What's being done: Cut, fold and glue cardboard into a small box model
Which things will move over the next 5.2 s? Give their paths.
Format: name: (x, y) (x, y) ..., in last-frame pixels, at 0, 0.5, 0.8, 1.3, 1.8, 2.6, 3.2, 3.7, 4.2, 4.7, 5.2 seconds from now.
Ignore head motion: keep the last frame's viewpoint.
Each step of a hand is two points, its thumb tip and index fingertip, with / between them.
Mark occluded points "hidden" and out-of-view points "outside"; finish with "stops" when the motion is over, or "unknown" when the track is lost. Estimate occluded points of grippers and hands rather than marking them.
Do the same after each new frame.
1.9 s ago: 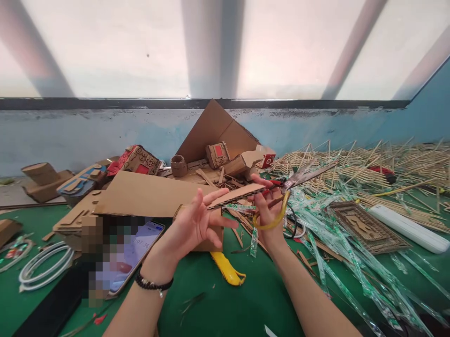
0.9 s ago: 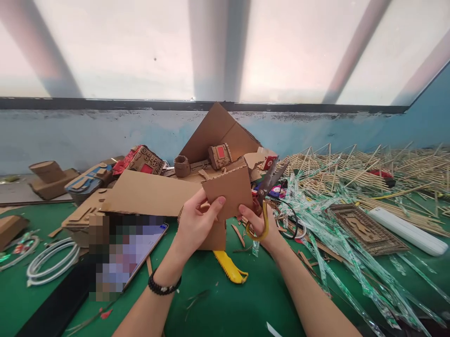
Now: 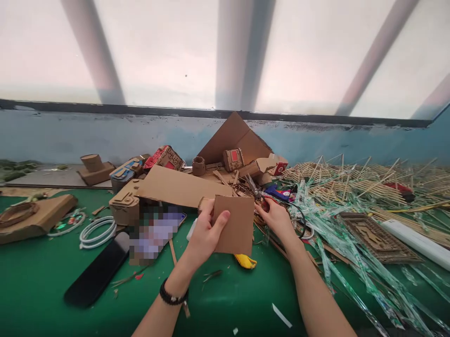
small square cardboard piece: (233, 225) (233, 216) (229, 205) (233, 197) (238, 197) (244, 200) (232, 201) (233, 200) (230, 212) (231, 207) (238, 201)
scissors with red and yellow handles: (259, 196) (265, 187) stops
left hand: (230, 209)/(229, 203) (237, 200)/(230, 200) (233, 187)/(228, 193) (241, 190)/(236, 197) (250, 197)/(245, 200) (250, 189)/(244, 198) (250, 191)/(239, 194) (246, 181)/(238, 185) (242, 194)/(236, 196) (246, 192)/(241, 194) (246, 185)/(240, 189)
right hand: (258, 205)/(259, 204) (241, 202)/(238, 206) (238, 198)/(242, 205) (240, 207)/(258, 219) (243, 205)/(257, 217) (247, 199)/(257, 212) (241, 199)/(253, 212) (252, 193)/(253, 207) (247, 199)/(258, 213) (242, 201)/(251, 213) (246, 193)/(243, 203)

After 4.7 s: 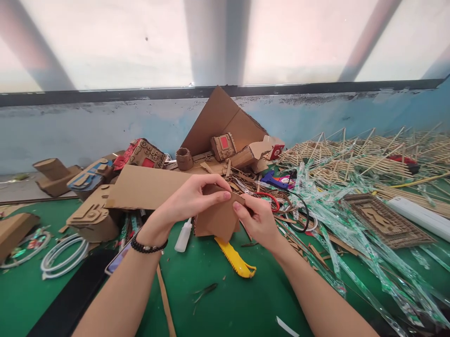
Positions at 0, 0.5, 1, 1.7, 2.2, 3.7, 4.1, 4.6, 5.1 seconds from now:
small square cardboard piece: (219, 213) (228, 205) (237, 205) (237, 203) (228, 201) (238, 199) stops
left hand: (235, 195)/(231, 196) (235, 186)/(230, 188) (243, 192)/(234, 195) (244, 185)/(237, 188) (237, 181)/(227, 187) (239, 186)/(238, 188) (244, 193)/(240, 191) (242, 189)/(241, 190) (242, 182)/(238, 186)
right hand: (233, 204)/(245, 217) (237, 194)/(235, 203) (237, 199)/(237, 211) (241, 190)/(240, 199) (243, 190)/(247, 203) (244, 191)/(236, 196) (235, 199)/(229, 198) (240, 193)/(237, 189) (245, 187)/(235, 187)

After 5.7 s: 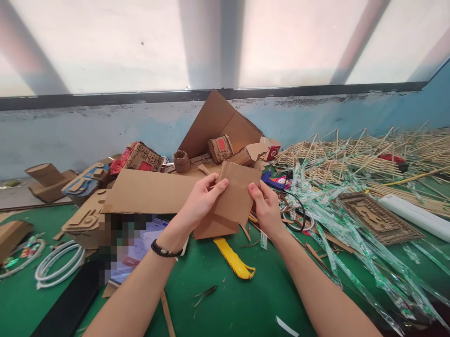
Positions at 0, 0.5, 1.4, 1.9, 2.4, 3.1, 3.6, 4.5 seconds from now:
small square cardboard piece: (236, 193) (240, 193) (228, 208) (226, 205) (223, 205) (228, 202) (232, 205) (236, 210)
left hand: (234, 181)/(230, 186) (238, 187)/(235, 184) (233, 202)/(229, 196) (224, 202)/(224, 194) (225, 204)/(222, 196) (221, 204)/(217, 205) (229, 213)/(228, 200) (236, 219)/(232, 206)
right hand: (249, 185)/(243, 190) (241, 192)/(234, 194) (228, 210)/(221, 211) (230, 205)/(229, 204) (232, 202)/(227, 202) (231, 207)/(231, 208) (229, 210)/(231, 213) (228, 214)/(228, 206)

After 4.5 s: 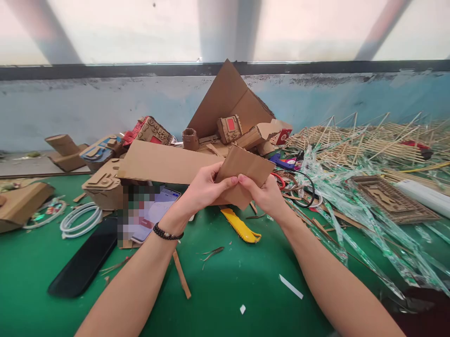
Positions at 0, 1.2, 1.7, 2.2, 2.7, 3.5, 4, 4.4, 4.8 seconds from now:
small square cardboard piece: (244, 175) (246, 163) (253, 165) (250, 167) (239, 165) (232, 171) (242, 162) (241, 165) (234, 159)
left hand: (244, 180)/(240, 173) (245, 180)/(241, 177) (244, 171)/(238, 180) (246, 173)/(240, 172) (233, 165)/(231, 165) (243, 179)/(240, 172) (239, 171)/(236, 170) (244, 175)/(239, 173) (239, 174)/(233, 167)
right hand: (237, 176)/(235, 173) (252, 163)/(245, 163) (243, 174)/(238, 177) (242, 176)/(238, 182) (242, 172)/(237, 180) (242, 174)/(247, 191) (242, 172)/(239, 179) (240, 175)/(239, 186) (241, 173)/(244, 186)

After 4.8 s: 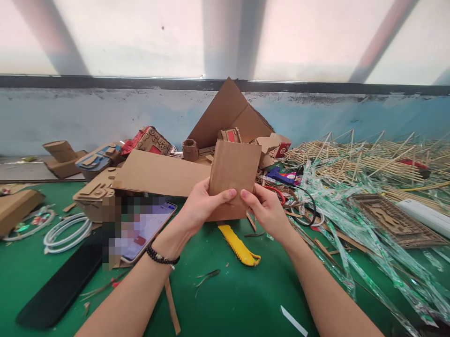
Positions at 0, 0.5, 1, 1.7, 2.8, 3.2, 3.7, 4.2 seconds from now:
small square cardboard piece: (234, 175) (236, 174) (239, 173) (238, 173) (246, 172) (245, 171) (238, 171) (238, 170)
left hand: (239, 191)/(233, 182) (241, 187)/(235, 181) (241, 185)/(241, 183) (240, 183)/(229, 201) (244, 188)/(233, 207) (247, 194)/(235, 213) (248, 191)/(235, 218) (241, 187)/(231, 215)
right hand: (241, 190)/(244, 203) (245, 185)/(247, 200) (251, 181)/(252, 197) (242, 187)/(242, 199) (247, 183)/(254, 199) (246, 187)/(252, 202) (244, 188)/(250, 211) (242, 192)/(244, 210)

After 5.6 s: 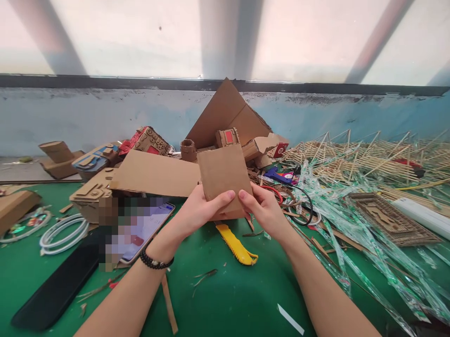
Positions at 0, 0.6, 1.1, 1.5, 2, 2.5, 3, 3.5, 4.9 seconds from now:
small square cardboard piece: (224, 177) (228, 180) (232, 186) (236, 187) (238, 188) (256, 176) (256, 177) (271, 175) (242, 179)
small plain open cardboard box: (222, 212) (222, 212) (222, 212) (222, 212) (221, 203) (219, 196) (224, 187) (234, 186) (229, 194)
left hand: (238, 193)/(236, 187) (238, 189)/(234, 192) (235, 188)/(234, 196) (235, 187)/(234, 186) (230, 181)/(227, 191) (214, 192)/(205, 171) (228, 203)/(212, 161) (233, 214)/(220, 170) (230, 198)/(235, 177)
right hand: (239, 191)/(239, 202) (242, 189)/(239, 199) (243, 192)/(233, 195) (244, 187)/(234, 194) (241, 191)/(233, 198) (259, 172)/(258, 168) (262, 171)/(259, 171) (276, 166)/(273, 155) (256, 180)/(253, 167)

